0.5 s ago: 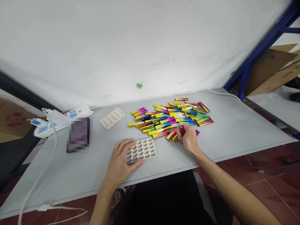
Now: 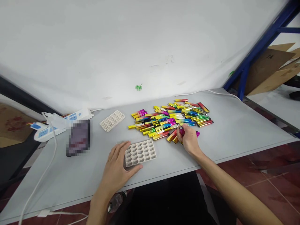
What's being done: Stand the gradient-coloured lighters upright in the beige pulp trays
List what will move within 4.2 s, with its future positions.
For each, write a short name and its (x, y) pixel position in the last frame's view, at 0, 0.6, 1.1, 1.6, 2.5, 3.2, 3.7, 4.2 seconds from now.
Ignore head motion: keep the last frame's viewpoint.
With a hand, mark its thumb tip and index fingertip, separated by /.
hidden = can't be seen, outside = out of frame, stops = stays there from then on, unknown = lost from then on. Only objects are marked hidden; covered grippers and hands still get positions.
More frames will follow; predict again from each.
beige pulp tray: (140, 153) (148, 154) (146, 157) (147, 155) stops
magenta-gold gradient lighter: (181, 132) (154, 134) (132, 146) stops
magenta-gold gradient lighter: hidden (176, 136) (176, 136) (176, 136) (176, 127) (158, 138) (160, 138) (157, 138)
left hand: (138, 163)/(131, 143) (141, 166)/(135, 145) stops
right hand: (182, 122)/(182, 139) (149, 138)/(149, 133) (129, 151)/(129, 146) (141, 147)/(142, 138) (174, 139)/(181, 120) (158, 127)/(157, 146) (158, 127)/(161, 145) (159, 128)/(155, 145)

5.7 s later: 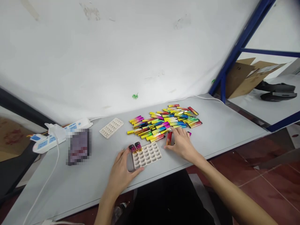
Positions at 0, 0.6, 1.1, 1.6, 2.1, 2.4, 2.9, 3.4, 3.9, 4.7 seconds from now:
red-gold gradient lighter: (169, 138) (164, 140) (164, 143) (163, 143) (156, 138) (148, 138) (144, 145) stops
blue-gold gradient lighter: (180, 138) (180, 138) (180, 138) (180, 138) (180, 138) (180, 138) (180, 138) (180, 138) (180, 139) (166, 134)
right hand: (166, 145)/(169, 129) (161, 142)/(158, 138) (156, 142)/(166, 149) (155, 142)/(166, 148) (154, 138)/(155, 143) (146, 141)/(145, 142) (145, 145)/(141, 142) (147, 148)/(141, 140) (176, 142)/(181, 131) (165, 136)/(163, 131)

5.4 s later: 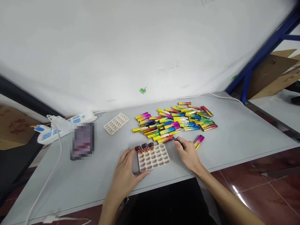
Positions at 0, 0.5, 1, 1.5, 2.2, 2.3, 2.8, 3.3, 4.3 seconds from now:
blue-gold gradient lighter: (178, 142) (179, 141) (172, 139) (157, 145) stops
right hand: (174, 141)/(181, 149) (175, 141)/(182, 150) (172, 141)/(169, 142) (156, 147)/(152, 141) (160, 149)/(156, 139) (164, 147)/(160, 141) (170, 146)/(167, 143) (171, 145)/(167, 143) (174, 142)/(174, 136)

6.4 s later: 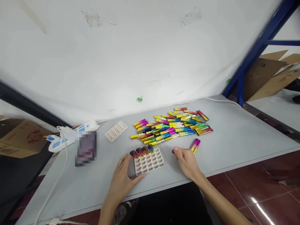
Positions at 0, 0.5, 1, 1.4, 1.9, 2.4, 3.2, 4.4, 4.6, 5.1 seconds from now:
red-gold gradient lighter: (175, 152) (173, 145) (157, 146) stops
magenta-gold gradient lighter: (195, 146) (195, 146) (195, 146) (195, 146) (195, 147) (176, 138) (171, 132) (172, 131) (163, 144) (138, 159)
right hand: (174, 148)/(181, 160) (173, 147)/(168, 147) (155, 148)/(157, 143) (155, 150)/(155, 145) (194, 141)/(201, 141) (175, 136)/(172, 137) (170, 126)/(172, 138) (174, 125)/(168, 134) (160, 144)/(160, 141) (136, 162)/(137, 158)

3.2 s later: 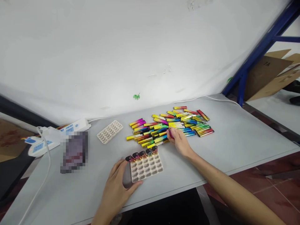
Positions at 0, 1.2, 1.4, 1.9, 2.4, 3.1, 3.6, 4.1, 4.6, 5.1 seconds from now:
magenta-gold gradient lighter: (171, 134) (172, 133) (163, 148) (135, 164) (134, 166) (131, 166) stops
magenta-gold gradient lighter: (167, 133) (167, 133) (167, 133) (167, 133) (167, 133) (167, 133) (167, 133) (184, 123) (181, 126) (183, 128)
right hand: (171, 127)/(173, 140) (175, 127)/(168, 136) (161, 150)/(161, 146) (133, 169)/(134, 164) (132, 170)/(132, 167) (130, 169)/(134, 168) (175, 132)/(171, 129) (185, 116)/(184, 119) (182, 118)/(179, 129) (183, 118)/(183, 132)

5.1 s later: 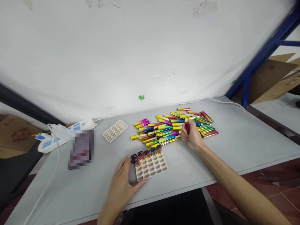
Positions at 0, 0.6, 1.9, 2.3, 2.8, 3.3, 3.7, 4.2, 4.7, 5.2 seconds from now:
magenta-gold gradient lighter: (187, 128) (184, 128) (142, 157) stops
magenta-gold gradient lighter: (173, 134) (173, 134) (173, 134) (173, 134) (182, 130) (185, 126) (184, 129) (186, 130) (187, 130) (174, 143)
right hand: (187, 119)/(187, 133) (186, 120)/(180, 129) (143, 160)/(144, 157) (177, 132)/(174, 131) (178, 130)/(178, 128) (179, 124)/(178, 122) (185, 121)/(179, 132) (184, 122)/(186, 134) (185, 121)/(186, 135) (171, 148)/(172, 143)

